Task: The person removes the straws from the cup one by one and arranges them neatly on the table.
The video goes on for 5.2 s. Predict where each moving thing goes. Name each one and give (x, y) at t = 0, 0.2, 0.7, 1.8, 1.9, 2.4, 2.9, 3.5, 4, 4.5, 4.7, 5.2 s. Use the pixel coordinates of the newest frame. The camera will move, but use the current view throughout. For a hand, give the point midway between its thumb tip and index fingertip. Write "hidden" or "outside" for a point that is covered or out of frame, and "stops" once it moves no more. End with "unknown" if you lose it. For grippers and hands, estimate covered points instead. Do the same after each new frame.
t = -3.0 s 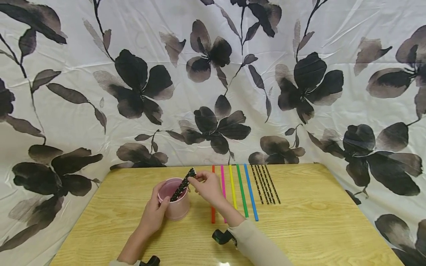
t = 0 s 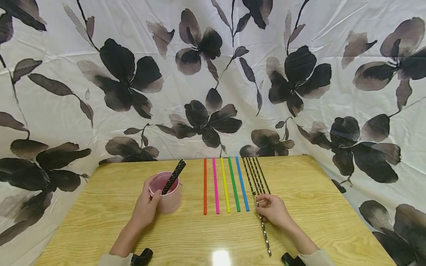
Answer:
right hand: (248, 204) (248, 205) (248, 208) (248, 208) (248, 209) (248, 208) (248, 209) (236, 194) (199, 179) (179, 167) stops

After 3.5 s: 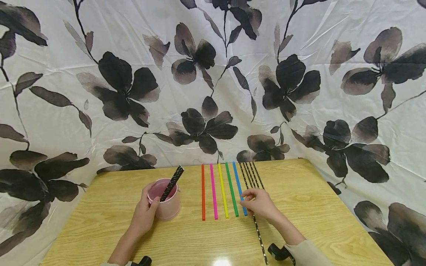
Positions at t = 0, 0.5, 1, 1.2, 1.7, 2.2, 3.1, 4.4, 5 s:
dark finely patterned straw: hidden hidden hidden hidden hidden hidden (210, 168) (265, 221) (267, 231)
right hand: (234, 198) (197, 184) (176, 174) (174, 174) (174, 175) (170, 179) (208, 144) (251, 198) (252, 208)

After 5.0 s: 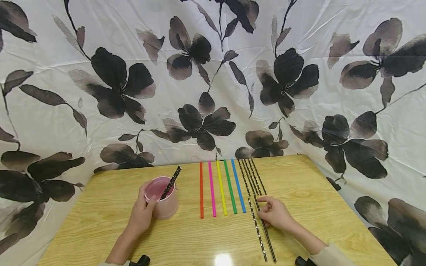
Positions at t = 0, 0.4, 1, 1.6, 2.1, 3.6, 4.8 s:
right hand: (250, 205) (251, 208) (251, 209) (251, 208) (252, 209) (215, 181) (170, 172)

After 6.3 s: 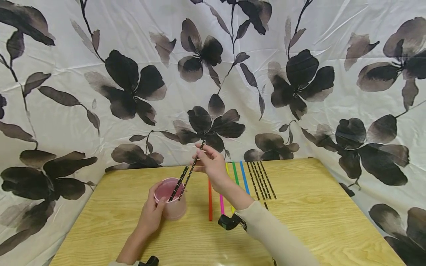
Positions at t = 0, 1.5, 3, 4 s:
black speckled straw: (192, 170) (288, 220) (289, 241) (285, 238)
right hand: (190, 148) (266, 198) (267, 215) (264, 213)

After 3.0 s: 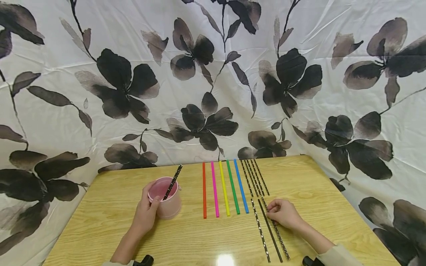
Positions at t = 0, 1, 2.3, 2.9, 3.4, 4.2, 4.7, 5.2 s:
black speckled straw: (276, 228) (272, 225) (264, 228) stops
right hand: (260, 211) (258, 209) (255, 201) (212, 183) (185, 176) (169, 172) (169, 174) (173, 171)

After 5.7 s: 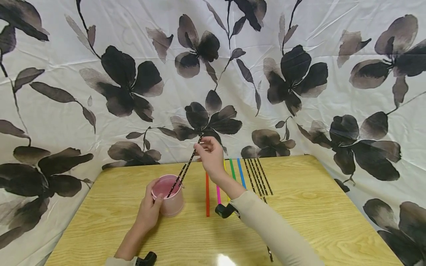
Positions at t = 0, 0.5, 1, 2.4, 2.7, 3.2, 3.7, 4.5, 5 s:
black speckled straw: (190, 163) (216, 165) (240, 176) (282, 224) stops
right hand: (192, 143) (210, 140) (232, 153) (265, 200) (265, 202) (264, 205) stops

